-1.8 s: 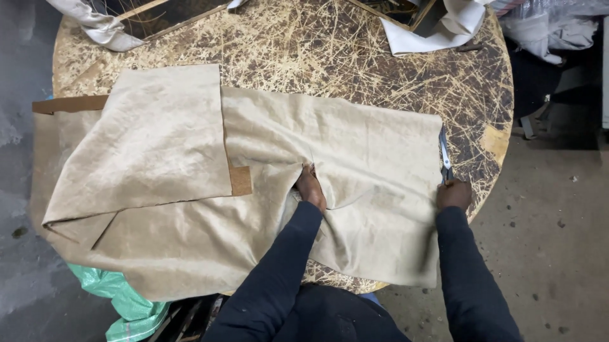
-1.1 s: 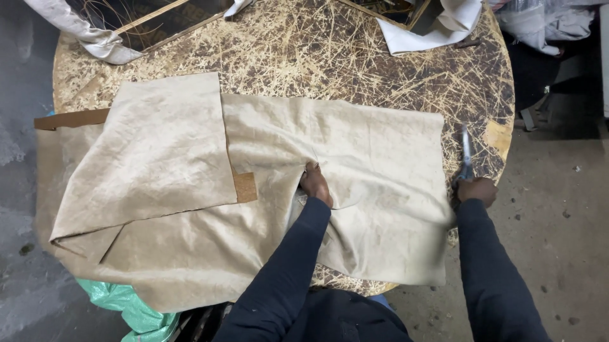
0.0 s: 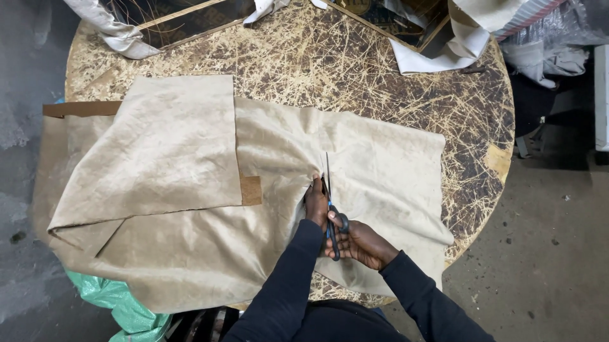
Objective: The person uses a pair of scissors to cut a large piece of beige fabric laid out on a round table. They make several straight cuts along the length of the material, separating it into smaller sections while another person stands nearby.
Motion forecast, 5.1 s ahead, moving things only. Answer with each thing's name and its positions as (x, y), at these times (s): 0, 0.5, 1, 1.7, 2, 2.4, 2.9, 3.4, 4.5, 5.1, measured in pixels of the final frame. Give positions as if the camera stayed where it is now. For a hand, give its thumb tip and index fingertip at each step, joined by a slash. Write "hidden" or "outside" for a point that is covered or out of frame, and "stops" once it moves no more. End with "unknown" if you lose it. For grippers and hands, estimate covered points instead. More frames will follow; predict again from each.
scissors with black and blue handles: (330, 204) (327, 186) (324, 177) (325, 178) (322, 177) (321, 177) (321, 179) (323, 177) (325, 178) (327, 175)
left hand: (320, 169)/(321, 179) (323, 177)/(324, 190) (319, 177)/(322, 189) (325, 174)/(325, 183) (318, 178)/(323, 187) (314, 180)/(317, 190) (314, 179)/(314, 192) (315, 185)/(316, 200) (315, 190)/(314, 204) (314, 197)/(312, 208)
right hand: (329, 214)/(327, 237) (326, 188)/(323, 215) (324, 181)/(320, 210) (326, 180)/(323, 209) (319, 182)/(316, 207) (319, 183)/(316, 205) (325, 180)/(315, 204) (330, 176)/(313, 201) (336, 176)/(316, 200) (332, 179)/(318, 202)

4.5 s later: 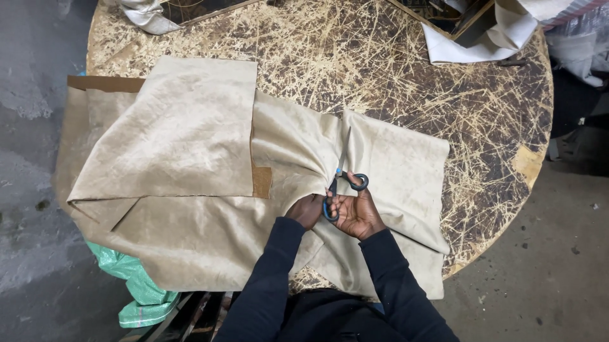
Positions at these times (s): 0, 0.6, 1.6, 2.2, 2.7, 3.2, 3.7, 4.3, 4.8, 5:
scissors with black and blue handles: (339, 172) (342, 169) (346, 161) (346, 164) (343, 162) (343, 164) stops
left hand: (328, 184)/(325, 197) (326, 190)/(323, 201) (342, 152)/(344, 170) (336, 151)/(339, 170) (336, 159)/(333, 185) (340, 164)/(329, 188) (336, 169)/(321, 192) (337, 174)/(318, 190) (334, 179)/(315, 194) (336, 181)/(316, 195)

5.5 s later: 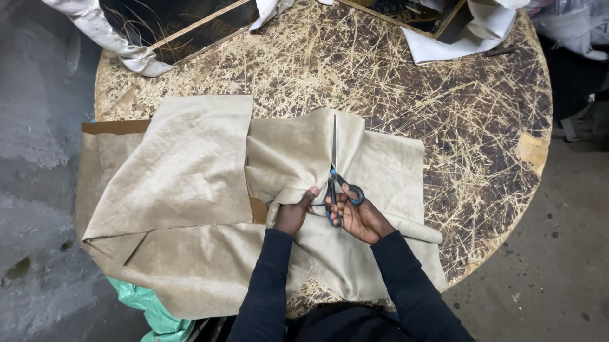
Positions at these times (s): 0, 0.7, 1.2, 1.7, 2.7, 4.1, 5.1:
scissors with black and blue handles: (333, 172) (322, 158) (319, 159) (324, 172) (320, 163) (324, 172) (317, 170)
left hand: (315, 188)/(313, 208) (337, 169)/(328, 167) (310, 145)/(321, 163) (320, 163)/(322, 183) (313, 152)/(316, 161) (319, 169)/(314, 170) (317, 162)/(313, 167)
right hand: (339, 184)/(328, 200) (326, 175)/(320, 185) (320, 182)/(317, 189) (327, 191)/(318, 198) (321, 186)/(320, 191) (325, 193)/(323, 195) (319, 194)/(316, 194)

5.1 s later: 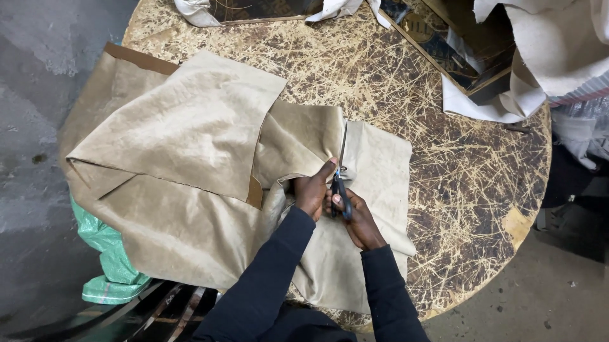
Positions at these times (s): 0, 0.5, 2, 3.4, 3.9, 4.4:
left hand: (338, 165)/(330, 169) (336, 162)/(325, 164) (341, 167)/(334, 172) (340, 145)/(336, 155) (340, 149)/(334, 153) (340, 152)/(333, 154)

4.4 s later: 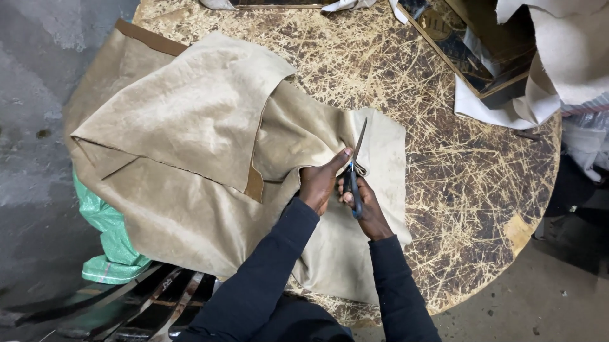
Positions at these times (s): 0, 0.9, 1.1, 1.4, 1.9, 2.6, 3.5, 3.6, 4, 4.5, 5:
left hand: (352, 149)/(344, 150) (346, 148)/(340, 153) (351, 143)/(347, 150) (346, 147)/(341, 155) (353, 146)/(348, 158) (357, 152)/(350, 161) (347, 150)/(343, 169) (346, 146)/(342, 166) (353, 152)/(345, 170) (352, 149)/(346, 161) (355, 153)/(349, 163)
right hand: (342, 192)/(342, 182) (339, 195)/(340, 193) (336, 196)/(338, 194) (336, 198)/(334, 194) (340, 196)/(337, 190) (338, 199)/(340, 190) (334, 200)/(337, 193) (333, 200)/(337, 193) (334, 198)/(337, 183) (338, 196)/(342, 186) (340, 196)/(339, 185)

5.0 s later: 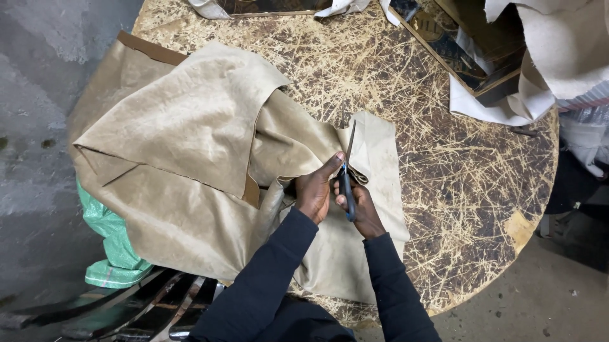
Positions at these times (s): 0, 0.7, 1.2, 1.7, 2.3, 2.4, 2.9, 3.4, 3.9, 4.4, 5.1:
left hand: (346, 153)/(341, 163) (342, 155)/(338, 157) (341, 150)/(341, 156) (342, 147)/(339, 159) (339, 142)/(337, 157) (339, 143)/(338, 155) (340, 149)/(335, 147) (334, 146)/(338, 159) (341, 145)/(340, 159) (343, 151)/(340, 158) (344, 151)/(339, 156)
right hand: (334, 196)/(333, 185) (337, 195)/(342, 184) (333, 199)/(335, 193) (332, 195)/(332, 184) (330, 192)/(332, 185) (331, 193)/(333, 187) (335, 195)/(326, 194) (334, 194)/(323, 193) (333, 181)/(323, 177) (336, 182)/(329, 174) (330, 187)/(329, 185)

